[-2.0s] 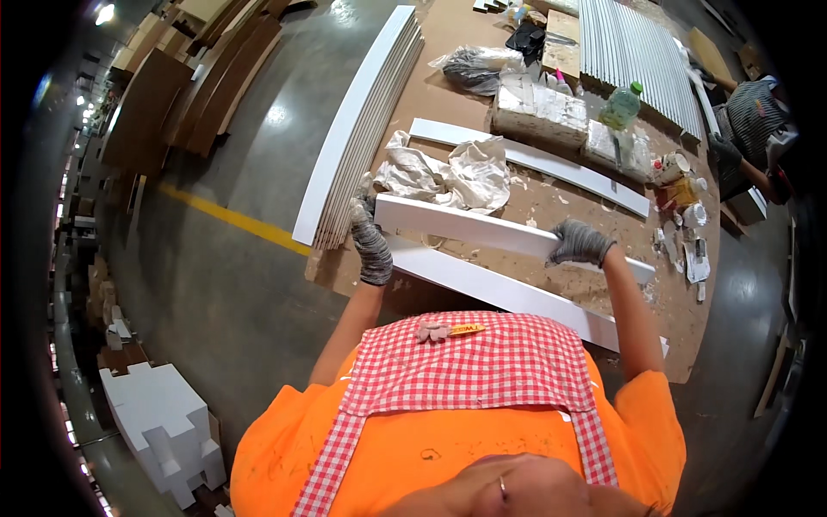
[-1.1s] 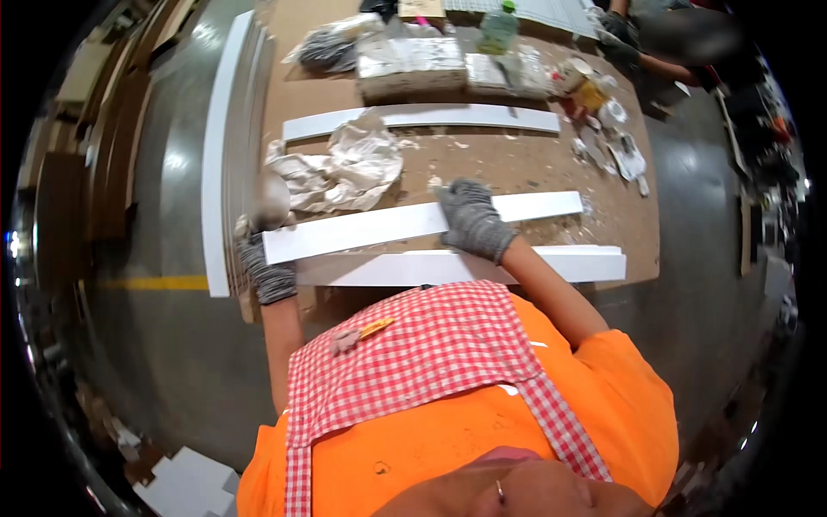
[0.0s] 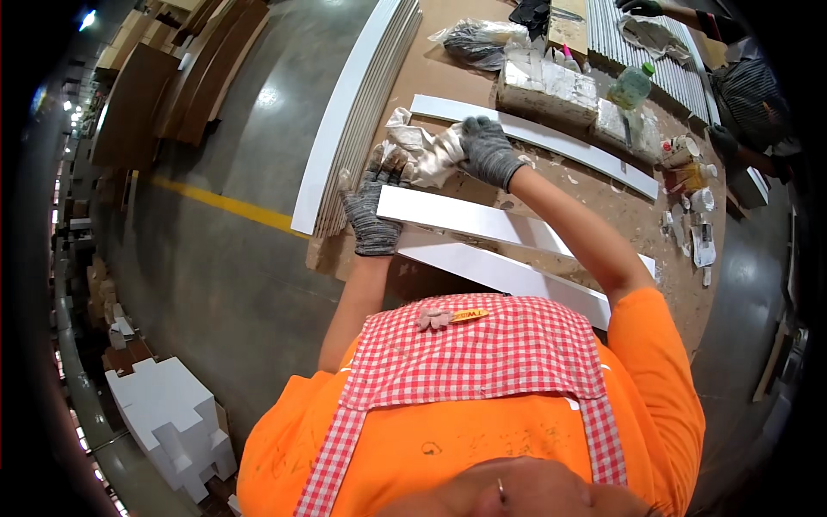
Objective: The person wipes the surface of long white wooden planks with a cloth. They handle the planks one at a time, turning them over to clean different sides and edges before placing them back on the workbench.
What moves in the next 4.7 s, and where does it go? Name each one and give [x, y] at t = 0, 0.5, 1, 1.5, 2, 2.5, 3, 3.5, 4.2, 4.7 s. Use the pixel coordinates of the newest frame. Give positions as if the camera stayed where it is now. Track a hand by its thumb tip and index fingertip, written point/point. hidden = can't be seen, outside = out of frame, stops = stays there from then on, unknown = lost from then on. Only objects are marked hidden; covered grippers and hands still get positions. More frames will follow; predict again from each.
long white plank: [514, 229] [536, 231] [544, 238] [535, 232] [538, 244] [520, 235] [563, 252] [534, 235] [582, 253] [569, 295]
crumpled white cloth: [424, 151] [401, 190] [531, 229] [650, 252] [657, 274] [621, 264] [427, 182] [468, 174] stops
left hand: [343, 169]/[385, 145] [352, 162]/[383, 152] [356, 161]/[374, 154] [351, 165]/[370, 152] [351, 166]/[375, 154] [354, 162]/[380, 153] [357, 159]/[378, 150] [358, 161]/[376, 152] [328, 161]/[346, 141] [381, 187]/[382, 187]
right hand: [461, 159]/[466, 140] [389, 222]/[391, 195] [518, 249]/[522, 233] [636, 239]/[641, 230] [642, 271]/[652, 253] [607, 265]/[616, 258] [439, 201]/[432, 179] [513, 241]/[526, 212] [567, 260]/[586, 243] [553, 284]/[566, 273]

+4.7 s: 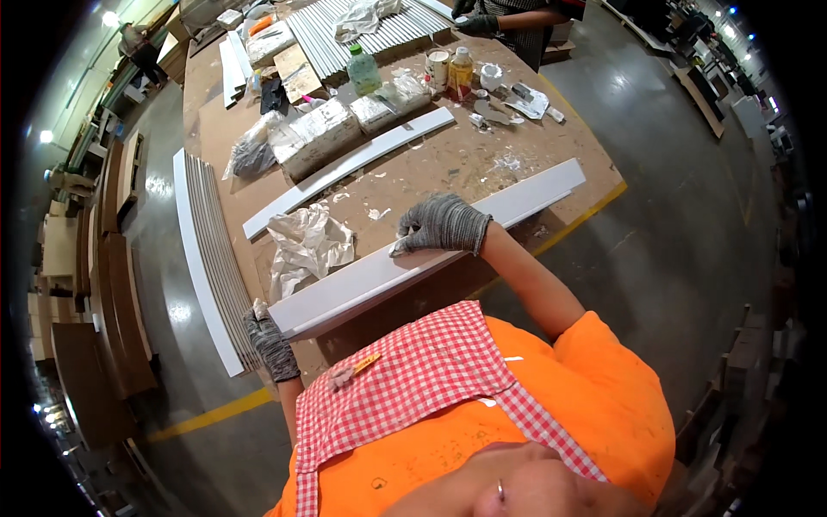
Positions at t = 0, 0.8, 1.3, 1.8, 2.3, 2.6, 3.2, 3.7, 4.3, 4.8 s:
long white plank: [426, 247] [416, 262] [410, 259] [396, 262] [396, 262] [396, 262] [428, 245] [426, 244] [420, 247] [419, 249]
small metal scraper blade: [384, 101] [384, 101] [384, 101] [384, 101] [384, 105] [387, 95] [515, 194] [554, 180] [556, 182] [569, 184]
left hand: [256, 304]/[261, 305] [347, 312]/[318, 273] [360, 310]/[344, 277] [362, 279]/[345, 262] [357, 268]/[348, 260] [355, 267]/[345, 260] [436, 271]/[413, 236] [435, 270]/[413, 237] [421, 277]/[400, 242] [416, 278]/[399, 245]
right hand: [401, 253]/[413, 236] [412, 276]/[396, 250] [402, 284]/[380, 254] [390, 143]/[388, 133] [387, 108]/[388, 106] [390, 102]/[395, 103] [526, 207]/[529, 205] [566, 190]/[570, 191] [566, 195]/[568, 194] [574, 192]/[576, 192]

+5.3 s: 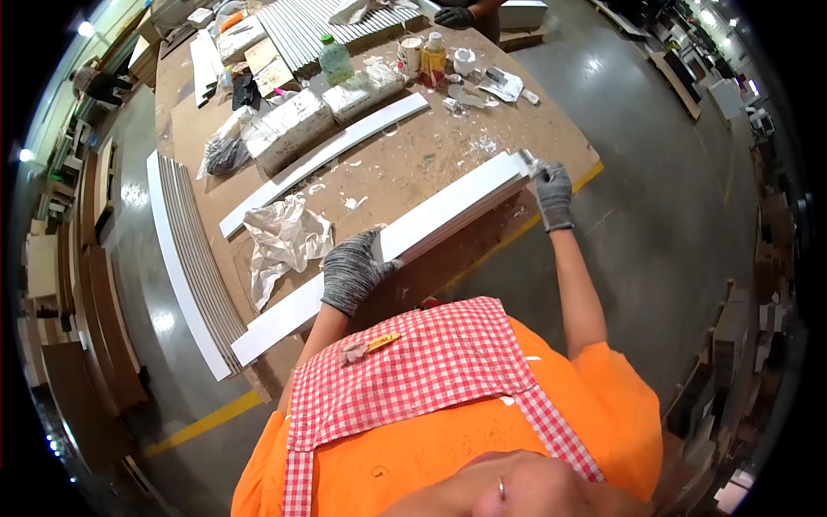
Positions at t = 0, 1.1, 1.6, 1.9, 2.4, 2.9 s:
long white plank: [397, 237] [357, 270] [372, 259] [367, 262] [380, 267] [393, 258]
small metal scraper blade: [529, 159] [542, 169] [559, 122] [398, 76] [350, 92] [355, 90]
left hand: [399, 265]/[379, 231] [408, 264]/[387, 232] [419, 257]/[396, 233] [349, 260]/[327, 230] [258, 331]/[246, 331] [262, 327]/[264, 338]
right hand: [539, 166]/[541, 169] [551, 180]/[551, 175] [564, 130]/[565, 127] [415, 73]/[412, 69] [359, 87]/[372, 84] [510, 120]/[511, 118]

